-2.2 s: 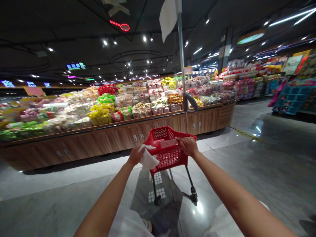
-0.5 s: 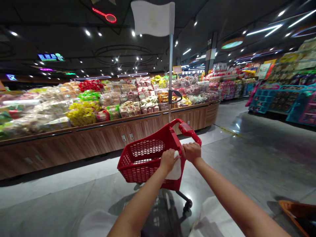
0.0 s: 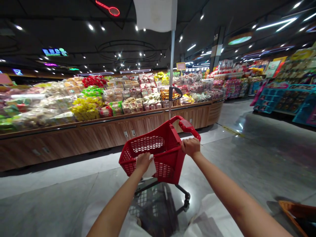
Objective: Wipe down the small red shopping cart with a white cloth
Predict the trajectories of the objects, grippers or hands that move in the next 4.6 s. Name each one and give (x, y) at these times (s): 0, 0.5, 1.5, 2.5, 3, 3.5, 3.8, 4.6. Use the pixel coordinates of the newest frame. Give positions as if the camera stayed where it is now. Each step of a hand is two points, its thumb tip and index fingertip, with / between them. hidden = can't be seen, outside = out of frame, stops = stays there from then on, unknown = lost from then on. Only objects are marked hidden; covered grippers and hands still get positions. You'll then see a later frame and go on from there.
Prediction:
small red shopping cart: (154, 154) (155, 153) (166, 147) (174, 146) (174, 144) (168, 142) (165, 142) (165, 142)
white cloth: (150, 169) (145, 171) (147, 178) (160, 178) (160, 175) (164, 168) (162, 169) (159, 168)
left hand: (154, 158)/(152, 158) (148, 160)/(147, 159) (151, 172)/(153, 168) (157, 172)/(156, 169) (160, 169)/(160, 166) (162, 162)/(163, 159) (160, 164)/(161, 160) unknown
right hand: (182, 142)/(184, 145) (183, 139)/(185, 142) (173, 158)/(171, 155) (172, 175)/(173, 177) (173, 170)/(174, 173) (169, 156)/(167, 154) (161, 148)/(163, 151) unknown

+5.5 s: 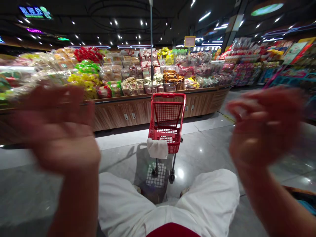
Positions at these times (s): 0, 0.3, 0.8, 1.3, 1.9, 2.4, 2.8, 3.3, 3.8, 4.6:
white cloth: (157, 148) (157, 148) (159, 163) (165, 152) (187, 136) (169, 144) (172, 145) (177, 147) (179, 148) (175, 151)

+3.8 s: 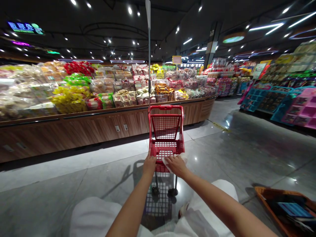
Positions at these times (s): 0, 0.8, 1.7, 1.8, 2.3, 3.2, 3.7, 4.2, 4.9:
small red shopping cart: (166, 140) (166, 141) (167, 141) (167, 141) (166, 141) (159, 139) (158, 138) (157, 138) (149, 144)
white cloth: (175, 160) (170, 165) (174, 162) (171, 164) (172, 162) (172, 160) (168, 160) (166, 159) (174, 158)
left hand: (156, 164)/(158, 162) (153, 164)/(154, 162) (156, 162)/(158, 162) (155, 164)/(156, 162) (153, 162)/(155, 163) (160, 172)/(161, 155) (146, 151)/(152, 141) (154, 155)/(157, 144) (138, 150)/(137, 145)
right hand: (167, 164)/(165, 159) (164, 165)/(158, 159) (163, 165)/(161, 160) (167, 166)/(164, 161) (161, 166)/(158, 161) (162, 164)/(161, 160) (169, 163)/(165, 156) (171, 158)/(167, 151) (178, 158)/(174, 153)

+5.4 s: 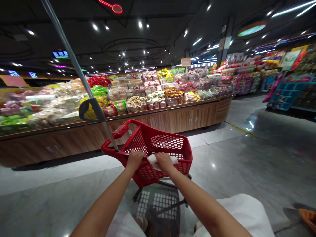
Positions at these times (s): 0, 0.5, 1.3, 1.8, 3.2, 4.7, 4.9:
small red shopping cart: (154, 153) (152, 155) (165, 151) (166, 149) (171, 152) (174, 153) (174, 152)
white cloth: (158, 161) (185, 160) (182, 157) (169, 155) (186, 157) (182, 159) (175, 159)
left hand: (145, 158)/(142, 158) (135, 163)/(131, 160) (155, 157)/(151, 153) (156, 155)/(152, 151) (162, 157)/(159, 154) (168, 156)/(166, 154) (166, 154)/(166, 153)
right hand: (159, 160)/(157, 157) (187, 161)/(187, 159) (185, 156)/(184, 154) (169, 155)/(167, 149) (184, 157)/(181, 149) (181, 158)/(177, 152) (170, 158)/(168, 151)

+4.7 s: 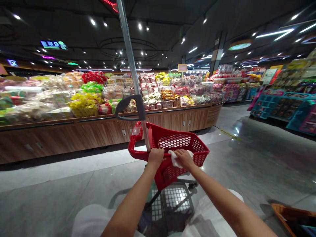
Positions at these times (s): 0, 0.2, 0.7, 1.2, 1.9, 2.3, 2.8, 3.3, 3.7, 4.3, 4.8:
small red shopping cart: (169, 153) (170, 151) (169, 152) (171, 151) (176, 144) (168, 143) (168, 142) (164, 143) (159, 144) stops
white cloth: (177, 159) (170, 158) (166, 157) (165, 152) (169, 147) (175, 141) (178, 139) (176, 138) (171, 138) (167, 138) (168, 141)
left hand: (164, 155)/(162, 153) (162, 153)/(162, 152) (139, 143)/(142, 144) (140, 143)/(143, 146) (164, 138)/(161, 137) (157, 134)/(156, 129) (160, 135)/(156, 140) (159, 139)/(156, 145) (156, 141)/(153, 146) (152, 142)/(150, 147) (152, 143)/(151, 147)
right hand: (175, 158)/(171, 152) (165, 157)/(163, 151) (164, 156)/(162, 148) (157, 154)/(155, 147) (171, 142)/(169, 141) (178, 135)/(177, 136) (171, 133)/(172, 134) (170, 132)/(174, 131) (166, 133)/(165, 132) (155, 140)/(154, 139) (159, 138)/(159, 136)

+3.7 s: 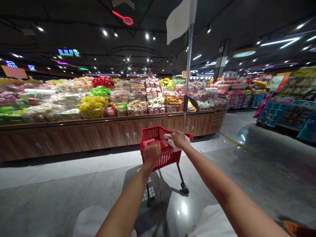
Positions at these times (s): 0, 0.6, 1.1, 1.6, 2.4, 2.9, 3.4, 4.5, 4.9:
white cloth: (174, 142) (170, 143) (171, 145) (172, 143) (175, 143) (169, 145) (168, 144) (181, 142) (170, 149)
left hand: (159, 144)/(157, 150) (156, 146)/(153, 150) (156, 146)/(154, 151) (156, 146)/(153, 150) (154, 146)/(151, 150) (154, 146)/(151, 150) (154, 146)/(151, 150) (157, 148)/(159, 145) (151, 148)/(157, 149)
right hand: (170, 137)/(168, 137) (159, 144)/(157, 142) (163, 142)/(162, 140) (169, 140)/(168, 138) (170, 140)/(169, 138) (161, 143)/(159, 141) (157, 145)/(155, 142) (179, 138)/(177, 136) (163, 153)/(160, 148)

